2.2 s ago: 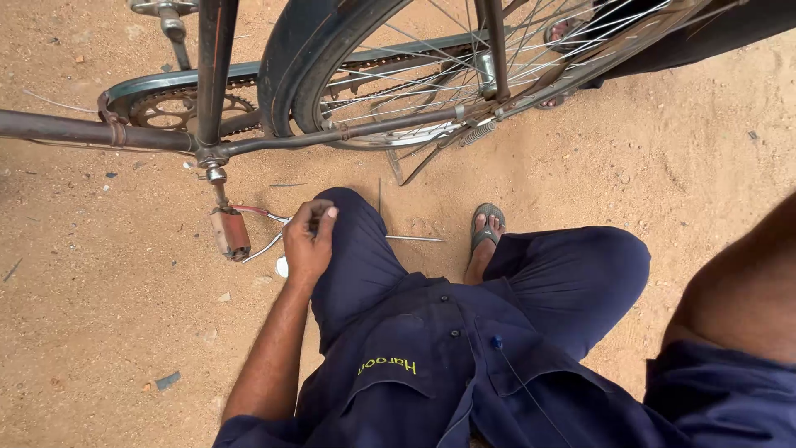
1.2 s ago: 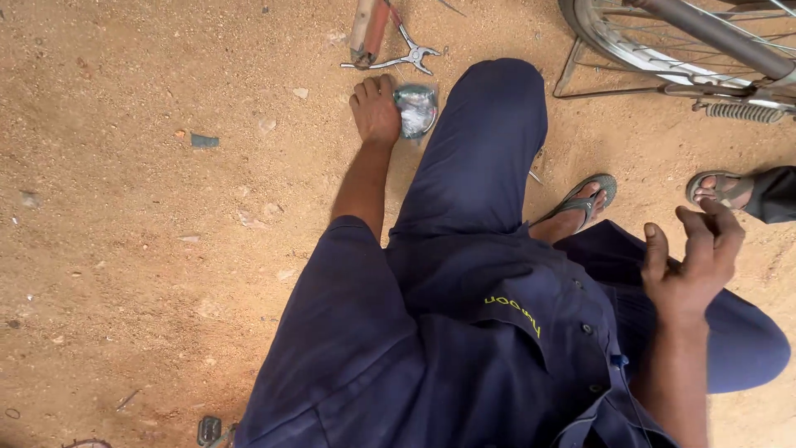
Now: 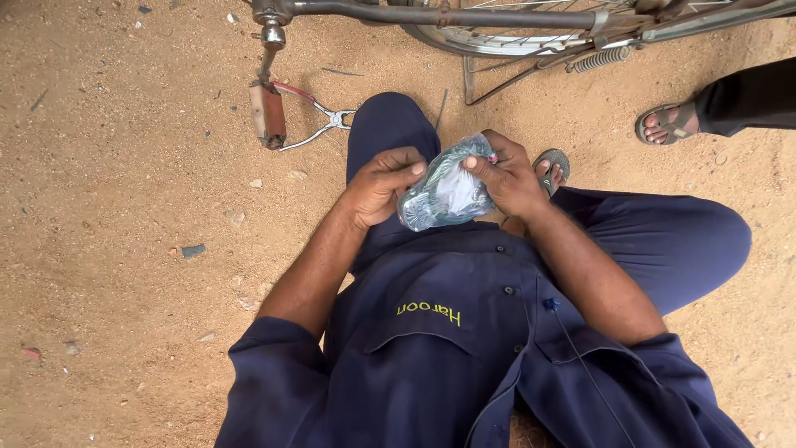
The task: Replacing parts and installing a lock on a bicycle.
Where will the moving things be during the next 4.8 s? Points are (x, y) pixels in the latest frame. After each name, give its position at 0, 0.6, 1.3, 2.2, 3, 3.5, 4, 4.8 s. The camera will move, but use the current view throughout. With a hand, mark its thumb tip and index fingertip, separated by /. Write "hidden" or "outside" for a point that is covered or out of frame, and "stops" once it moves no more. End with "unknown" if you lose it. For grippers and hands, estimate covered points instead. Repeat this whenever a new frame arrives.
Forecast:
green ring bicycle lock: (448, 187) (464, 171) (484, 151) (470, 163) (533, 195) (540, 164) (513, 182) (455, 149)
clear plastic bag: (448, 184) (477, 157) (519, 139) (502, 149) (353, 129) (376, 58) stops
left hand: (422, 169)/(426, 172) (377, 101)/(388, 110) (453, 157)/(458, 140) (436, 131)/(441, 131) (192, 90)/(200, 93) (462, 158)/(452, 119) (476, 120)/(491, 133) (422, 115)/(426, 121)
right hand: (465, 159)/(464, 155) (504, 141)/(485, 139) (550, 125)/(558, 149) (501, 162)/(491, 161) (557, 187)/(558, 192) (614, 156)/(567, 165) (575, 179)/(560, 175) (564, 161)/(565, 147)

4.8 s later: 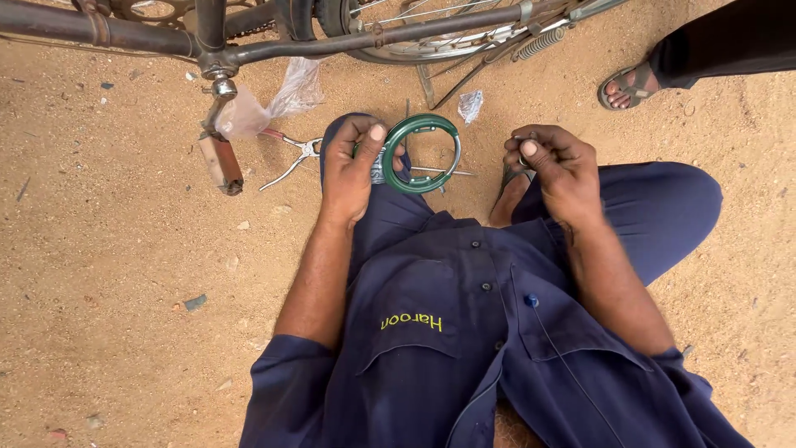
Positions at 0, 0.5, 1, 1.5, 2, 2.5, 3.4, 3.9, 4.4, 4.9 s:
green ring bicycle lock: (417, 154) (443, 187) (451, 199) (455, 200) (456, 190) (460, 139) (458, 152) (435, 142) (442, 152) (457, 146)
silver lock keys on a ring: hidden hidden (465, 177) (457, 163) (449, 148) (441, 132) (432, 153) (415, 148) (437, 153) (437, 149)
left hand: (377, 128)/(385, 132) (409, 144)/(434, 147) (454, 176)/(458, 164) (468, 178)/(466, 157) (480, 188)/(473, 152) (418, 123)/(434, 104) (401, 149)/(425, 124) (387, 130)/(417, 142) (405, 146)/(428, 130) (443, 180)/(444, 141)
right hand: (526, 146)/(525, 132) (482, 166)/(471, 151) (469, 184)/(469, 172) (457, 186)/(467, 181) (461, 181)/(476, 189) (439, 192)/(492, 119) (469, 184)/(518, 115) (463, 194)/(501, 124) (462, 180)/(484, 127) (446, 185)/(452, 173)

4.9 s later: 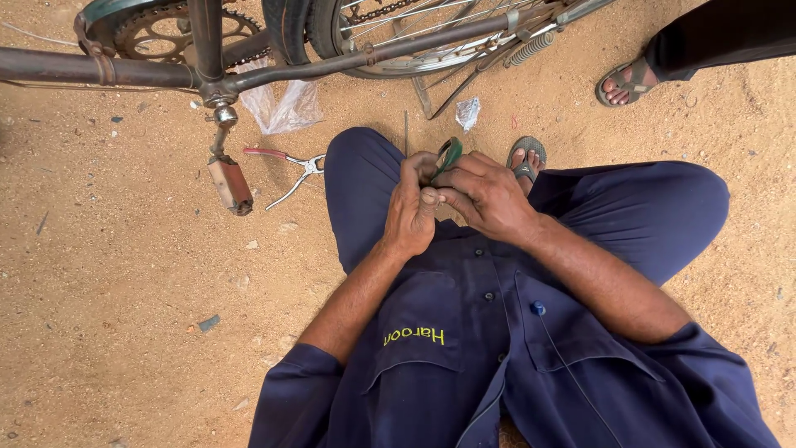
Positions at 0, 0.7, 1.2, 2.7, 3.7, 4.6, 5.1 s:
green ring bicycle lock: (445, 159) (436, 162) (435, 158) (393, 142) (336, 168) stops
green-handled screwdriver: (447, 189) (447, 189) (447, 189) (447, 189) (451, 198) (442, 200) (461, 207)
silver lock keys on a ring: (426, 164) (426, 159) (405, 161) (359, 147) (291, 184) (286, 179) (284, 176)
left hand: (433, 194)/(434, 155) (398, 148)/(417, 152) (363, 152)/(401, 145) (321, 142)/(358, 141) (266, 187)/(301, 175) (277, 175)/(296, 171) (290, 179)/(300, 159)
right hand: (438, 198)/(443, 185) (470, 159)/(474, 143) (456, 190)/(463, 150) (453, 177)/(466, 126) (449, 192)/(449, 157) (524, 215)/(519, 182) (531, 220)/(528, 199)

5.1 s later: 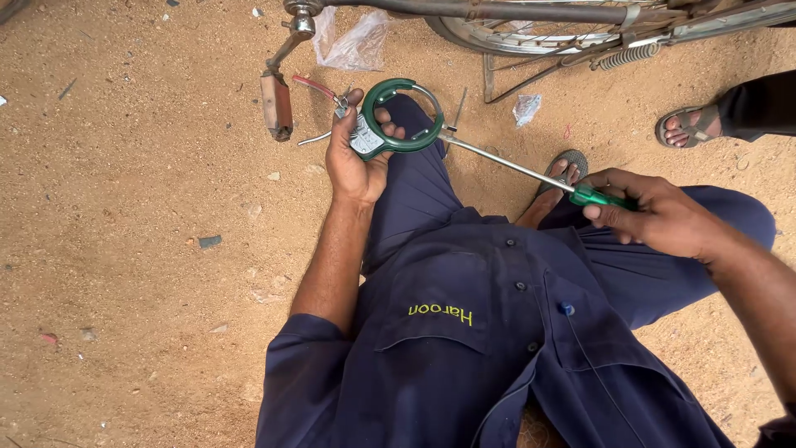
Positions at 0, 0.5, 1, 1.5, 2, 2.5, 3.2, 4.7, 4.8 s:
green ring bicycle lock: (397, 118) (399, 115) (402, 118) (426, 119) (455, 133) (463, 133) (452, 149) (471, 155) (473, 159)
green-handled screwdriver: (541, 177) (526, 180) (561, 176) (501, 157) (527, 181) stops
silver lock keys on a ring: (341, 106) (345, 105) (358, 100) (381, 106) (409, 116) (430, 134) (416, 139) (436, 156) (437, 158)
left hand: (347, 110)/(361, 93) (352, 110)/(365, 99) (349, 102)/(376, 101) (385, 112)/(399, 91) (392, 125)/(425, 114) (423, 135)/(437, 101) (410, 133)/(434, 140) (440, 154)/(454, 120) (440, 152)/(455, 128)
right hand: (582, 216)/(581, 195) (562, 225)/(576, 215) (584, 221)/(597, 218) (484, 190)/(505, 138) (478, 169)/(526, 93) (451, 198)/(497, 108) (511, 172)/(549, 98) (466, 193)/(496, 121) (478, 180)/(507, 109)

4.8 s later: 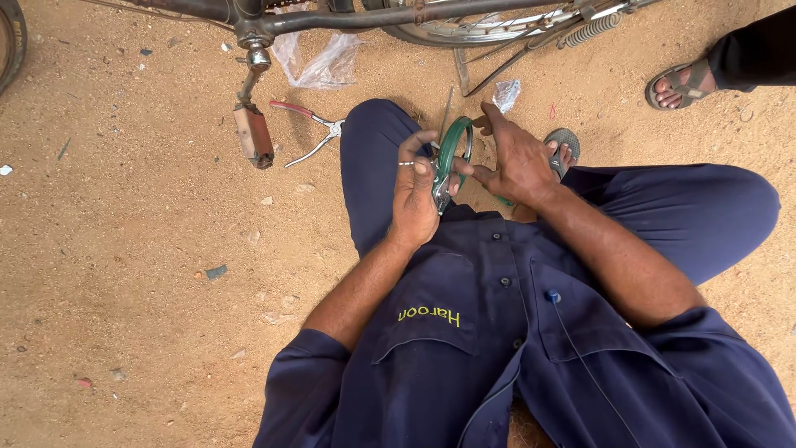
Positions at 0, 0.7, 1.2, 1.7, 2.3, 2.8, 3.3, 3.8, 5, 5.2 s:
green ring bicycle lock: (451, 159) (451, 190) (451, 163) (441, 148) (425, 115) (440, 118) (438, 138) (490, 100) (415, 115) (440, 124)
green-handled screwdriver: (498, 195) (498, 195) (498, 195) (498, 195) (498, 195) (498, 195) (498, 195) (498, 195) (461, 151) (478, 175)
silver lock keys on a ring: (415, 163) (455, 163) (479, 156) (469, 172) (469, 170) (476, 179) (444, 156) (467, 103) (364, 131) (386, 122)
left hand: (415, 158)/(431, 131) (445, 174)/(435, 129) (442, 149)/(460, 130) (441, 186)/(456, 125) (486, 227)/(466, 114) (496, 236)/(487, 113) (468, 174)/(435, 101) (441, 105)/(472, 48) (385, 125)/(383, 116) (407, 125)/(408, 120)
right hand: (465, 177)/(484, 104) (479, 161)/(487, 155) (487, 162)/(485, 149) (477, 173)/(476, 162) (478, 173)/(474, 161) (478, 191)/(479, 173) (476, 178)/(493, 143) (496, 162)/(501, 125) (474, 151)/(463, 164) (477, 155)/(465, 162)

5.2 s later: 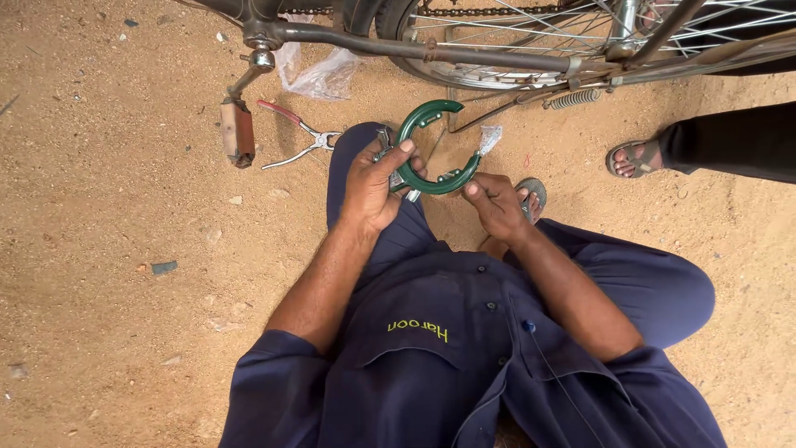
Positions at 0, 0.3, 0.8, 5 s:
green ring bicycle lock: (435, 149) (431, 134) (449, 191) hidden
green-handled screwdriver: (473, 199) (465, 215) hidden (551, 173)
silver lock keys on a ring: (384, 139) (350, 118) (407, 159) hidden
left hand: (405, 146)/(405, 141) (411, 144)/(397, 129) (422, 162)/(427, 164) unknown
right hand: (466, 184)/(452, 190) (466, 188)/(449, 204) (478, 167)/(474, 171) outside

